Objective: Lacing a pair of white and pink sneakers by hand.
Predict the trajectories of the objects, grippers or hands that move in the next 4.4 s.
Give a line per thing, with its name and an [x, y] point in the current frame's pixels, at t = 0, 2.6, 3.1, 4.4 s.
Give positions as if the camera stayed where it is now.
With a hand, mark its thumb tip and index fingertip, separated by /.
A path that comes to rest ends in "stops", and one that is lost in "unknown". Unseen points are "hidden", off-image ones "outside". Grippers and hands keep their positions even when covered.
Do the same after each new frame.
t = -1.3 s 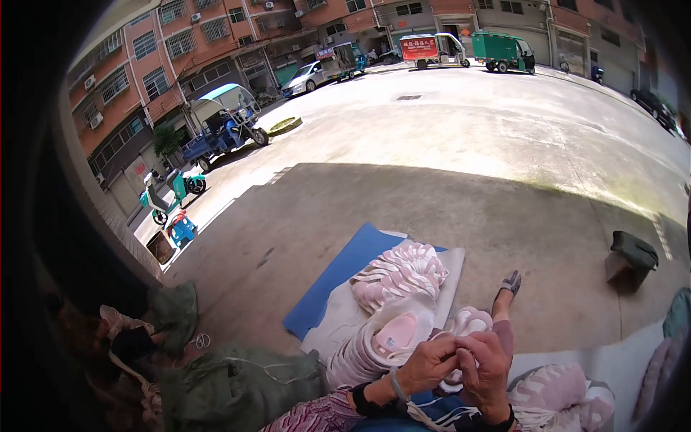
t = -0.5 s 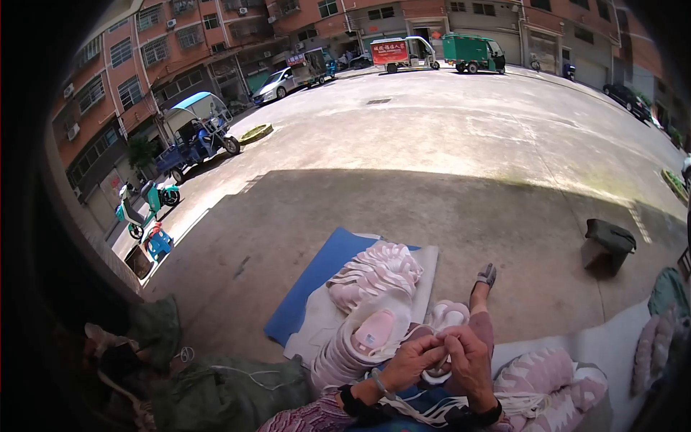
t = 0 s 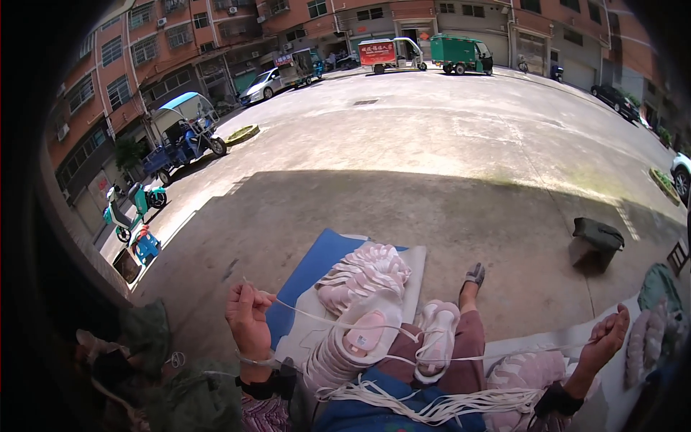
white flat shoelace: [432, 333] [614, 352] [625, 352] hidden
left hand: [246, 289]/[252, 288] [682, 255]/[671, 258] [685, 259]/[668, 271] [632, 308]/[615, 297]
right hand: [621, 314]/[617, 306] [678, 225]/[670, 193] unknown

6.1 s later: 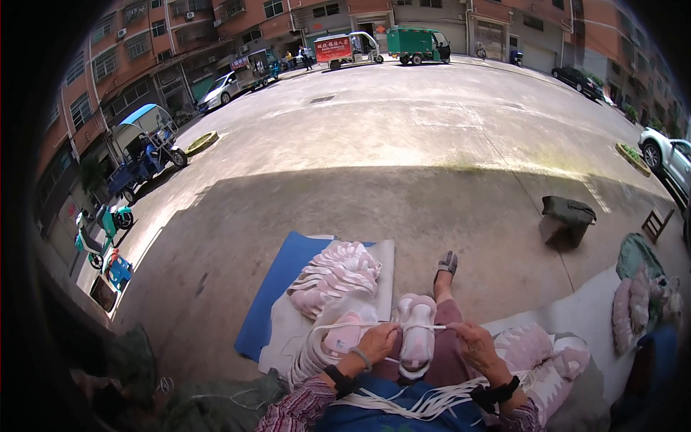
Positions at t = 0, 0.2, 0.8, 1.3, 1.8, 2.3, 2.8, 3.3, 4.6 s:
left hand: [394, 332]/[397, 327] [401, 333]/[401, 332] [398, 331]/[398, 331] [404, 328]/[403, 326] [403, 331]/[401, 332] [401, 327]/[397, 329] [400, 327]/[398, 326] [397, 332]/[398, 331] [409, 320]/[404, 318]
right hand: [462, 334]/[451, 325] [441, 341]/[435, 330] [434, 346]/[436, 340] [434, 348]/[438, 350] [439, 352]/[442, 345] [442, 337]/[444, 334] [442, 325]/[444, 323] [439, 333]/[438, 331] [430, 327]/[432, 325]

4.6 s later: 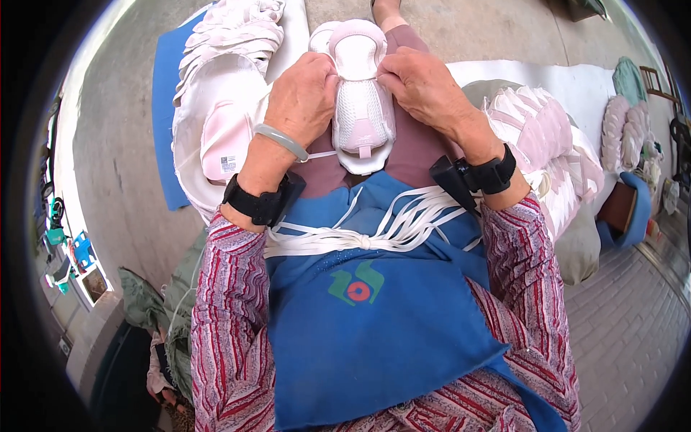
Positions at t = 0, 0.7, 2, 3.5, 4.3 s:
white flat shoelace: [357, 78] [364, 76] [359, 76] [339, 78] [334, 82]
left hand: [337, 70]/[328, 68] [343, 97]/[334, 74] [359, 88]/[333, 72] [343, 95]/[329, 69] [324, 89]/[318, 84]
right hand: [381, 77]/[385, 73] [378, 100]/[396, 82] [379, 102]/[381, 89] [340, 119]/[343, 106] [346, 97]/[357, 92]

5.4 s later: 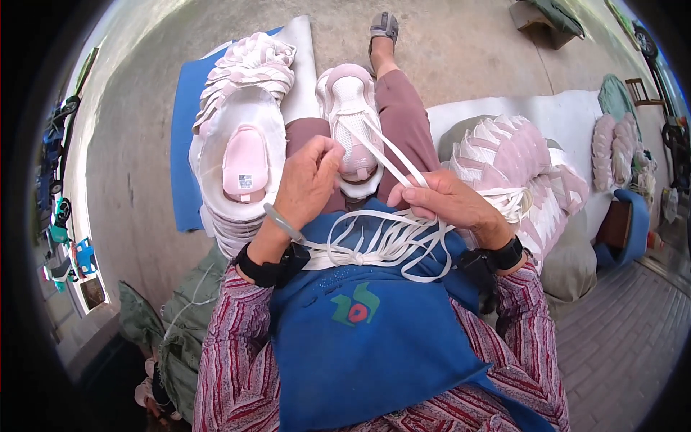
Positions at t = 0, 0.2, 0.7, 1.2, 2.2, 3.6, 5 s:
white flat shoelace: [373, 135] [366, 142] [363, 141] [355, 135] [366, 132] [367, 133] [347, 128]
left hand: [346, 159]/[349, 160] [334, 116]/[332, 107] [318, 118]/[317, 116] [335, 119]/[332, 114] [331, 111]/[330, 118] [373, 149]/[369, 157] [352, 159]/[352, 165]
right hand: [402, 192]/[390, 207] [375, 190]/[367, 210] [364, 176]/[357, 192] [373, 167]/[359, 181] [402, 205]/[396, 226] [379, 116]/[380, 115] [366, 118]/[371, 115]

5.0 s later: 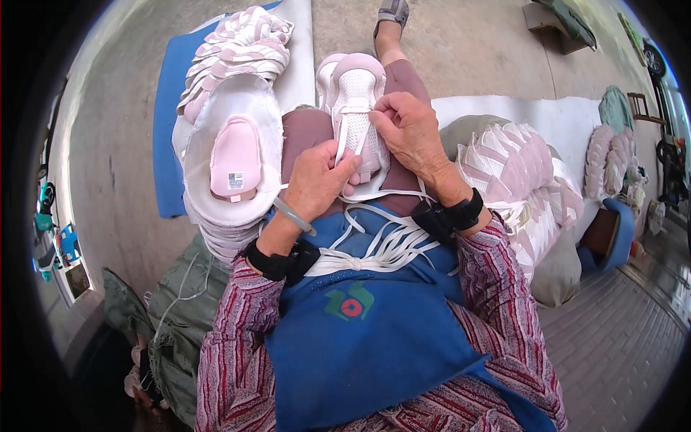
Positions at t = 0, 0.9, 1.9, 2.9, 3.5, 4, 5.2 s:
white flat shoelace: [353, 124] [333, 125] [284, 153] [408, 135] [365, 179] [373, 140] [375, 124]
left hand: [357, 159]/[355, 165] [306, 131]/[319, 149] [150, 228]/[211, 280] [348, 151]/[339, 143] [345, 154]/[360, 157] [375, 177]/[389, 180] [144, 214]/[153, 220]
right hand: [375, 115]/[381, 112] [408, 100]/[405, 111] [376, 195]/[366, 197] [427, 164]/[410, 168] [356, 239]/[356, 251] [405, 206]/[403, 198] [436, 128]/[431, 143]

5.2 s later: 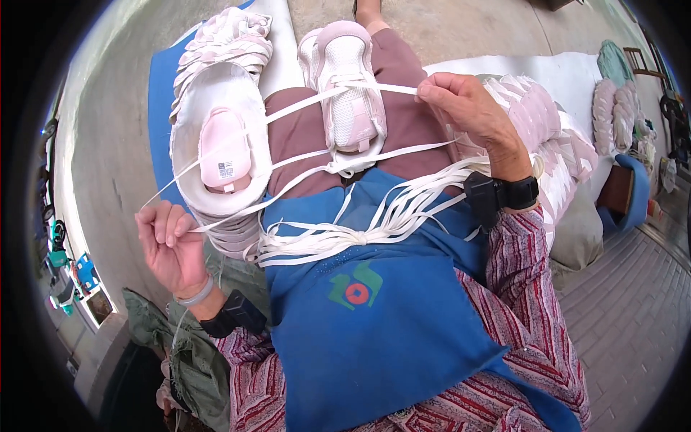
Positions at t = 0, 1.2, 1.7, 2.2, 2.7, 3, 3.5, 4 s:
left hand: [137, 223]/[145, 226] [290, 103]/[295, 83] [301, 109]/[300, 104] [311, 131]/[313, 132] [304, 113]/[302, 108] [307, 101]/[310, 100] [309, 93]/[312, 95] [317, 90]/[316, 97]
right hand: [422, 83]/[420, 100] [388, 86]/[382, 67] [417, 89]/[413, 80] [417, 126]/[421, 122] [400, 138]/[399, 131] [436, 122]/[437, 120] [398, 127]/[394, 119] [381, 85]/[381, 82]

